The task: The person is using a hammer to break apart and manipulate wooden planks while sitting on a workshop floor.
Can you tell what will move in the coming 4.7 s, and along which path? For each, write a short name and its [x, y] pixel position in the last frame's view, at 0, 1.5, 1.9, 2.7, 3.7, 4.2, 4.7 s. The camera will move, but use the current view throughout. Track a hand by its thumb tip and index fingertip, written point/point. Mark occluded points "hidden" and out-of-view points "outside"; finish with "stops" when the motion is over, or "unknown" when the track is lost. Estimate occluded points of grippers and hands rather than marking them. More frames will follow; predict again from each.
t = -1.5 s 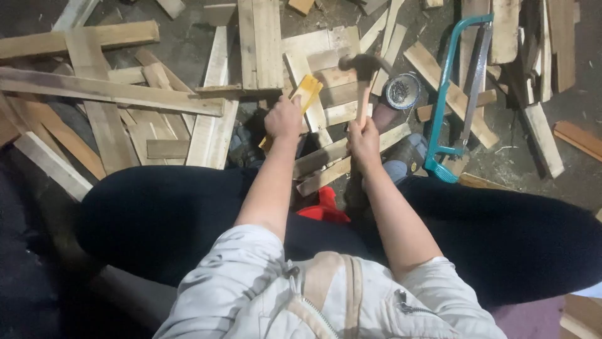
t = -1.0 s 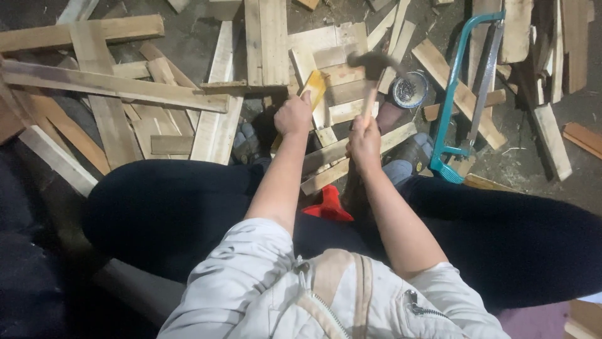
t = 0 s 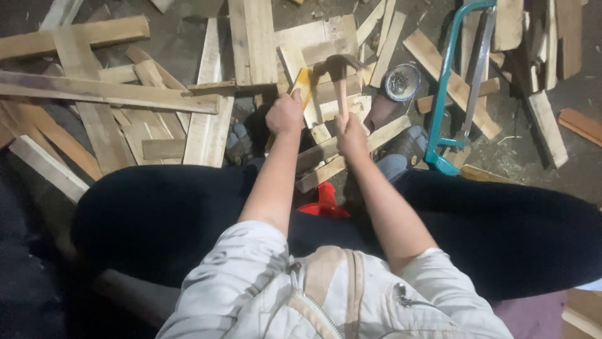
claw hammer with black grip: [344, 115] [478, 121] [518, 131] [568, 136] hidden hidden [454, 186]
short wooden plank with yellow patch: [292, 106] [335, 83] [363, 102] [380, 107] [401, 198] [373, 206] [347, 197]
left hand: [298, 91]/[287, 103] [328, 48]/[357, 63] [360, 89]/[367, 85] [378, 120]/[394, 114] [406, 189]/[413, 206] [381, 217]/[371, 222] [350, 214]/[350, 213]
right hand: [338, 115]/[342, 120] [463, 117]/[463, 109] outside/[585, 117] outside unknown

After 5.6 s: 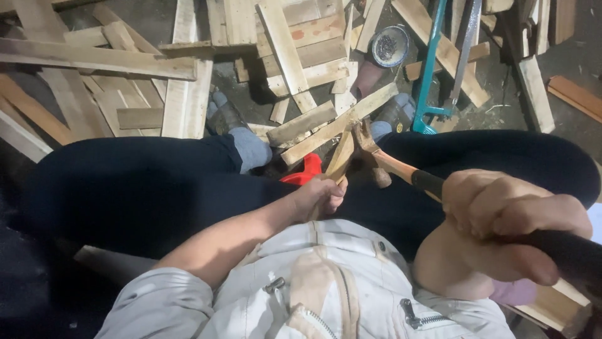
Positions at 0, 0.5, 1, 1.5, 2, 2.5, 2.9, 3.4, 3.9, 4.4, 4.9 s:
claw hammer with black grip: [428, 184] [397, 185] [388, 157] [476, 161] [476, 190] [489, 204] [477, 190] [470, 187] [453, 186] [438, 178] [438, 163]
short wooden plank with yellow patch: [334, 172] [331, 171] [309, 141] [295, 70] [289, 64] [289, 64] [289, 64] [306, 60] [313, 19] [301, 24] [277, 74]
left hand: [337, 192]/[337, 190] [337, 186]/[338, 184] [324, 162]/[326, 158] [301, 84]/[294, 74] [353, 75]/[356, 67] [406, 119]/[395, 124] [384, 52]/[370, 67] [312, 67]/[293, 47] outside outside/[328, 8] [274, 75]/[277, 76]
right hand: [536, 273]/[498, 250] [412, 262]/[415, 234] [431, 212]/[423, 202] [582, 221]/[576, 229] outside outside/[599, 295] outside/[573, 277] outside/[559, 253] [597, 243]/[570, 249] [595, 250]/[547, 217] [561, 195]/[526, 172]

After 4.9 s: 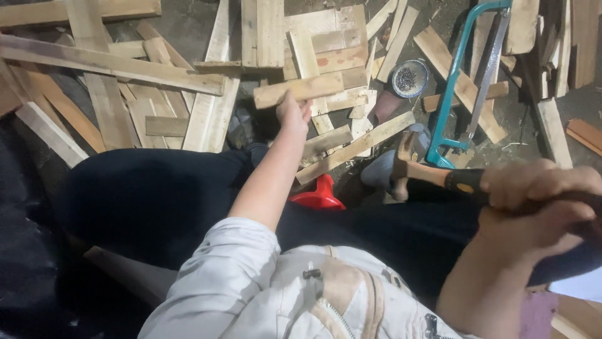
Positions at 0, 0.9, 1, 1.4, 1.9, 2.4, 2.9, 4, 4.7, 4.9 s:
claw hammer with black grip: [453, 180] [385, 116] [386, 118] [391, 136] [366, 163] [365, 113] [361, 115] [374, 94] [357, 106] [380, 86]
left hand: [294, 90]/[296, 91] [290, 86]/[288, 83] [292, 82]/[286, 86] [298, 77]/[284, 92] [295, 78]/[282, 92] [292, 79]/[276, 90] [289, 80]/[275, 93] stops
right hand: [572, 216]/[538, 194] [373, 131]/[391, 108] [376, 140]/[397, 113] [420, 132]/[407, 135] [356, 150]/[358, 152] [359, 118]/[367, 109] [351, 118]/[368, 107] [366, 93]/[368, 100] [352, 99]/[354, 108] [381, 83]/[369, 89]

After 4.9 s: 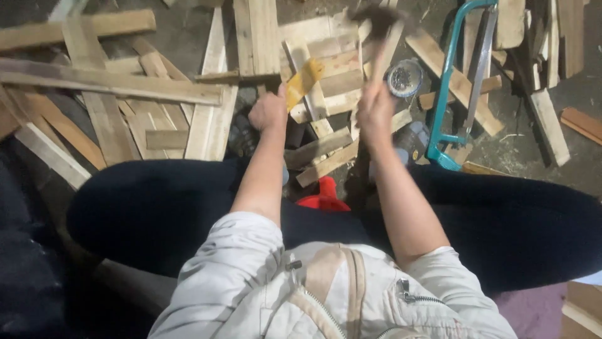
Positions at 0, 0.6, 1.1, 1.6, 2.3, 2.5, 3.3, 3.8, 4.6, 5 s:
claw hammer with black grip: [373, 89] [376, 86] [387, 83] [385, 91] [357, 103] [375, 90] [374, 85] [372, 89] [364, 107] [370, 101]
short wooden plank with yellow patch: [293, 90] [295, 90] [296, 89] [299, 87] [298, 92] [299, 86] [298, 89] [297, 90] [304, 93] [304, 95]
left hand: [283, 86]/[275, 104] [283, 85]/[275, 105] [285, 86]/[278, 104] [287, 84]/[280, 102] [286, 87]/[281, 105] [287, 82]/[280, 103] [289, 85]/[279, 104] [286, 88]/[280, 105] [290, 97]/[286, 110] [293, 91]/[284, 107]
right hand: [373, 87]/[362, 93] [365, 84]/[364, 86] [381, 78]/[376, 72] [375, 91]/[376, 92] [349, 100]/[357, 108] [362, 93]/[367, 99] [368, 83]/[366, 90] [362, 91]/[366, 100] [355, 106]/[361, 111] [364, 96]/[371, 95]

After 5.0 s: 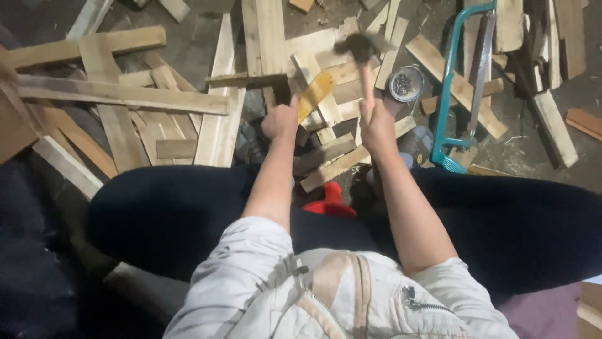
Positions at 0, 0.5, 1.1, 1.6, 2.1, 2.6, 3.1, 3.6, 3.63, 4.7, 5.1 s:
claw hammer with black grip: [370, 105] [385, 95] [431, 107] [599, 83] outside [562, 80] [538, 55] [437, 56] [431, 57] [427, 72] [402, 64]
short wooden plank with yellow patch: [305, 102] [303, 102] [334, 45] [372, 58] [379, 78] [393, 89] [410, 105] [345, 81] [341, 81] [325, 32] [308, 36]
left hand: [294, 98]/[286, 114] [292, 93]/[287, 112] [338, 79]/[345, 69] [364, 102]/[372, 96] [370, 106]/[387, 105] [379, 107]/[382, 126] [383, 146]/[418, 134] [337, 104]/[327, 84] [335, 103]/[326, 80] [332, 108]/[306, 81] [341, 125]/[320, 96]
right hand: [363, 100]/[371, 100] [381, 90]/[384, 89] [398, 107]/[413, 98] outside outside [545, 98]/[538, 89] [488, 59]/[558, 12] [430, 17]/[428, 27] [426, 16]/[422, 31] [500, 36]/[485, 51] [458, 21]/[423, 46]

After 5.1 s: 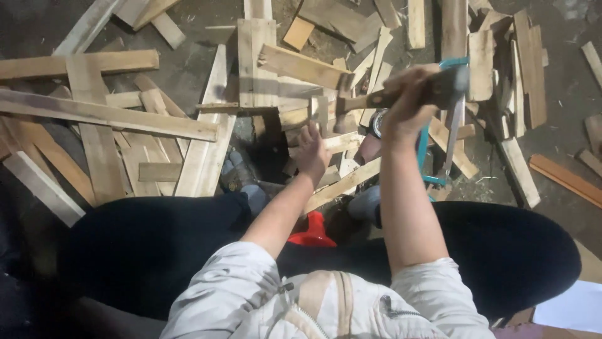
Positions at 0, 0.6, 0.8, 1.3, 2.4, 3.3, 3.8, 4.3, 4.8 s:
claw hammer with black grip: [386, 98] [350, 86] [350, 92] [355, 93] [351, 100] [350, 100] [354, 95] [332, 87] [304, 82]
short wooden plank with yellow patch: [305, 68] [293, 80] [292, 83] [294, 83] [294, 85] [288, 98] [281, 94] [272, 95] [258, 100]
left hand: [329, 151]/[311, 123] [327, 155]/[315, 140] [326, 155]/[314, 140] [326, 156]/[314, 143] [327, 158]/[316, 144] [326, 155]/[315, 145] [289, 82]/[279, 84] [303, 73]/[290, 80] [291, 58]/[280, 75]
right hand: [432, 65]/[404, 84] [344, 62]/[346, 70] [348, 64]/[348, 76] [356, 66]/[355, 78] [357, 68]/[356, 81] [339, 78]/[343, 90] [340, 74]/[346, 73] [322, 84]/[331, 91] [275, 106]/[285, 98]

